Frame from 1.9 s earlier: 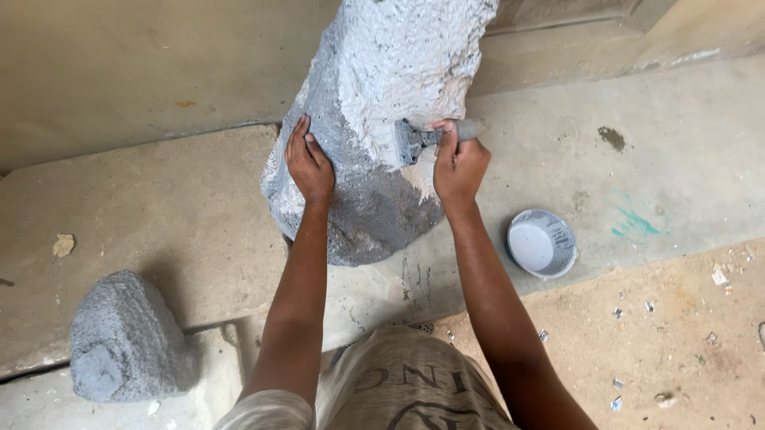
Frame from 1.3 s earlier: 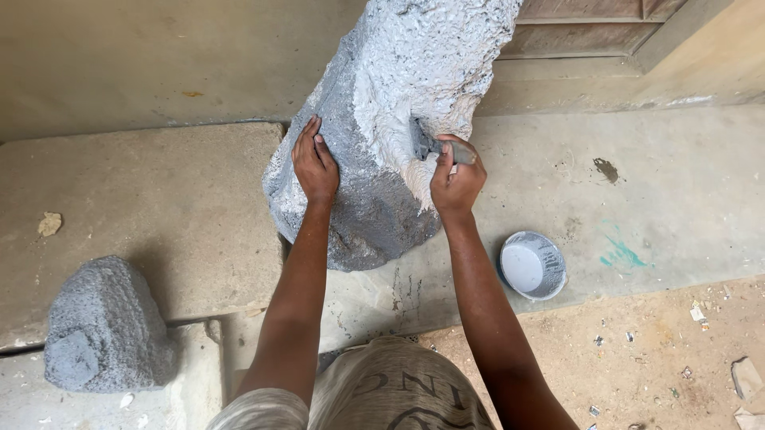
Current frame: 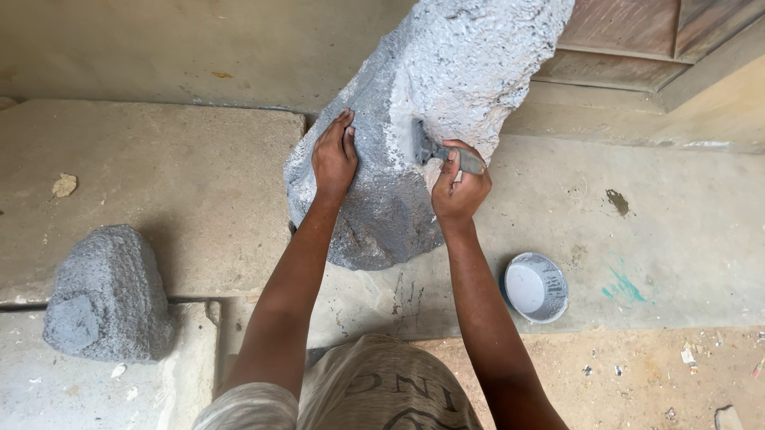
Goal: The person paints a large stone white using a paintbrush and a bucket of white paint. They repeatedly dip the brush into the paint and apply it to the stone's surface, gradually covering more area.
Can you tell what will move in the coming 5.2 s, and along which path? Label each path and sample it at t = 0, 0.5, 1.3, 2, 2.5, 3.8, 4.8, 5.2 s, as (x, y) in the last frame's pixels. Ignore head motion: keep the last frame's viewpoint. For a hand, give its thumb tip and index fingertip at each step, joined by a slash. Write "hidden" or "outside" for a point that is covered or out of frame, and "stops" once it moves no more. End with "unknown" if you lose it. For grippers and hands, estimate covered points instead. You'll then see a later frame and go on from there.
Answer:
paintbrush with gray handle: (440, 152) (423, 124) (446, 172) (416, 191) (446, 188) (456, 191) (414, 227) (429, 202)
right hand: (450, 147)/(441, 143) (449, 124)/(441, 118) (461, 173)/(454, 165) (426, 201)/(423, 187) (461, 194)/(456, 186) (467, 212)/(468, 199) (422, 236)/(424, 225) (435, 221)/(437, 207)

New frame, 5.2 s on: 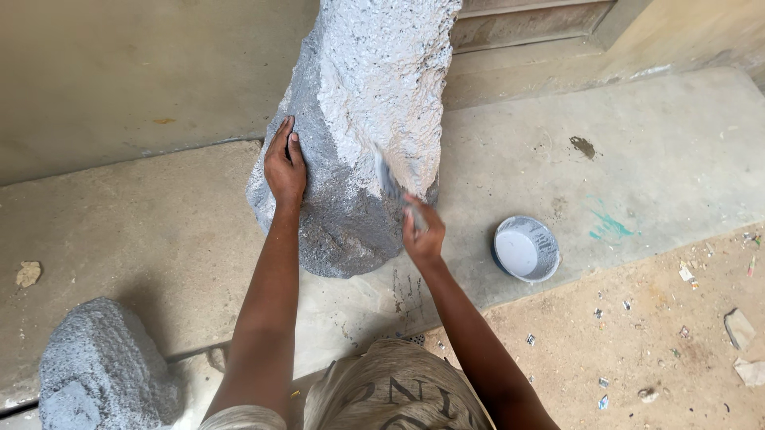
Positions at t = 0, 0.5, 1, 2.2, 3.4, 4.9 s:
paintbrush with gray handle: (399, 193) (401, 200) (398, 196) (367, 144) (372, 199) (374, 213)
right hand: (410, 209)/(408, 196) (409, 218)/(406, 206) (407, 212)/(403, 202) (375, 148)/(370, 146) (375, 209)/(374, 198) (379, 231)/(378, 218)

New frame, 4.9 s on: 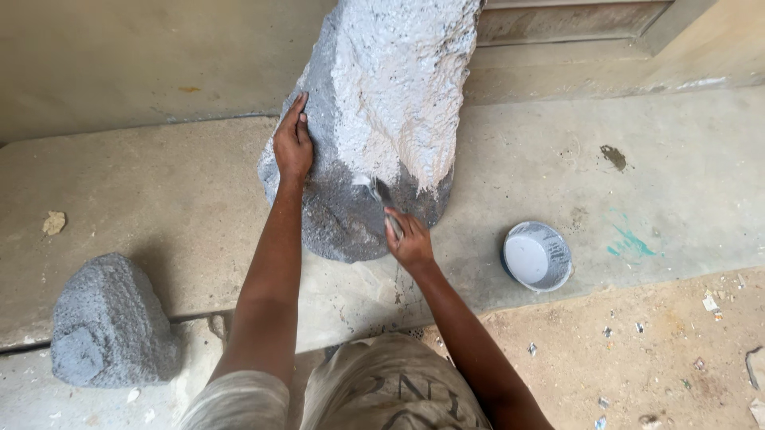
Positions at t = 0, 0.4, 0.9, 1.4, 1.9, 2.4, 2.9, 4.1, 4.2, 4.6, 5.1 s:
paintbrush with gray handle: (384, 202) (382, 194) (379, 197) (411, 233) (430, 224) (419, 185) (422, 182) (436, 204) (434, 196) stops
left hand: (302, 108)/(305, 87) (301, 104)/(304, 82) (304, 104)/(306, 82) (309, 106)/(313, 87) (310, 108)/(314, 89) (312, 105)/(315, 86) (311, 105)/(315, 83) (314, 119)/(314, 99) (313, 119)/(314, 99) (311, 118)/(312, 98) (308, 119)/(307, 100)
right hand: (387, 221)/(387, 208) (383, 212)/(384, 199) (379, 217)/(380, 202) (423, 245)/(422, 232) (438, 247)/(445, 236) (431, 198)/(436, 189) (431, 195)/(434, 185) (463, 208)/(452, 204) (462, 206)/(452, 203) (457, 204)/(450, 200) (457, 201)/(451, 198)

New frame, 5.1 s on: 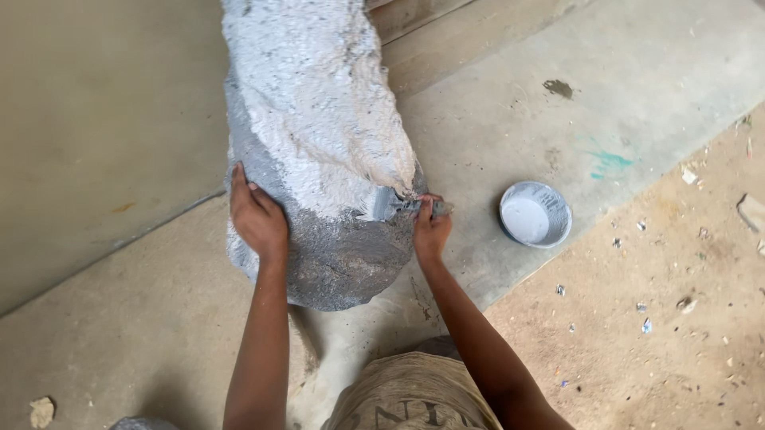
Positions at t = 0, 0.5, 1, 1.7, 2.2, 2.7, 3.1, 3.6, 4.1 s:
paintbrush with gray handle: (404, 205) (400, 212) (401, 221) (410, 193) (414, 196) (413, 189) (404, 197) (397, 202) (391, 204)
left hand: (249, 185)/(239, 166) (242, 185)/(230, 166) (239, 184)/(226, 165) (237, 186)/(224, 167) stops
right hand: (433, 197)/(426, 197) (418, 210)/(414, 206) (405, 229)/(403, 219) (425, 191)/(422, 187) (431, 188)/(424, 188) (426, 179)/(421, 180) (423, 184)/(421, 185) (412, 200)/(409, 197) (404, 210)/(400, 198)

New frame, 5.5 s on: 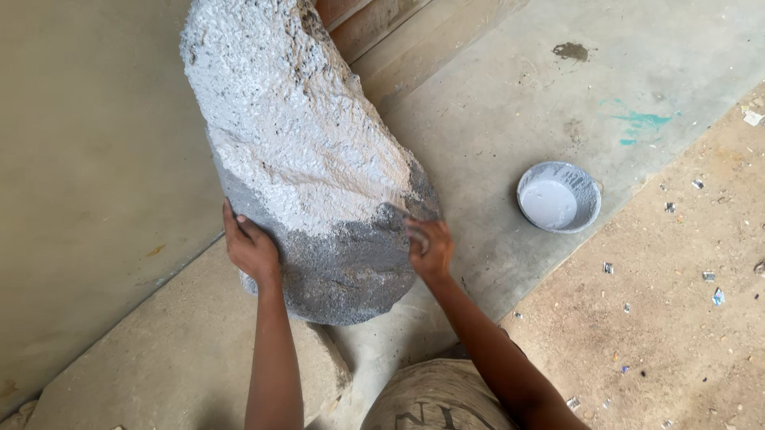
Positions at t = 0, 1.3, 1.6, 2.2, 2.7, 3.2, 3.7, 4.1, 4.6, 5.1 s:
paintbrush with gray handle: (405, 220) (407, 223) (410, 227) (416, 224) (425, 214) (435, 206) (423, 216) (413, 232) (419, 226) (536, 217)
right hand: (414, 230)/(409, 222) (418, 234)/(411, 224) (417, 233)/(411, 224) (424, 231)/(419, 222) (434, 214)/(436, 212) (449, 195)/(446, 195) (429, 216)/(426, 211) (424, 237)/(417, 231) (426, 234)/(417, 224) (561, 219)/(549, 215)

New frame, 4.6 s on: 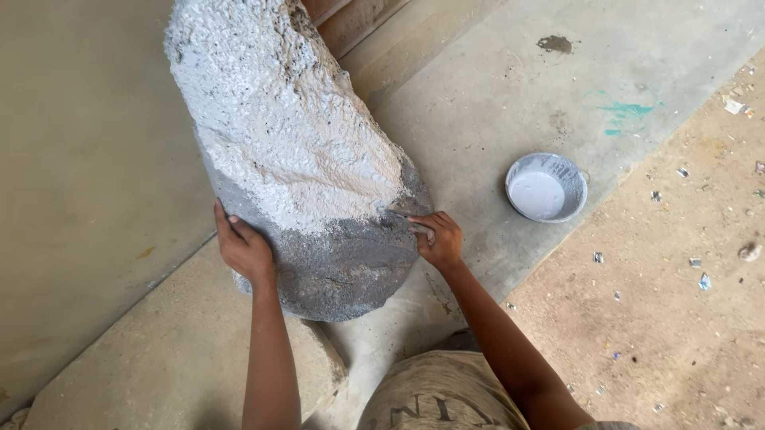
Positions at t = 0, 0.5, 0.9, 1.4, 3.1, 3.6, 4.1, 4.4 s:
paintbrush with gray handle: (411, 221) (526, 210) (564, 215) (548, 212) (491, 180) stops
left hand: (230, 216)/(215, 201) (227, 217)/(213, 205) (222, 221)/(207, 207) (229, 226)/(216, 211) (241, 222)/(234, 203) stops
right hand: (419, 229)/(409, 220) (550, 211)/(539, 207) (585, 217)/(576, 211) (576, 201)/(573, 206) outside outside outside outside

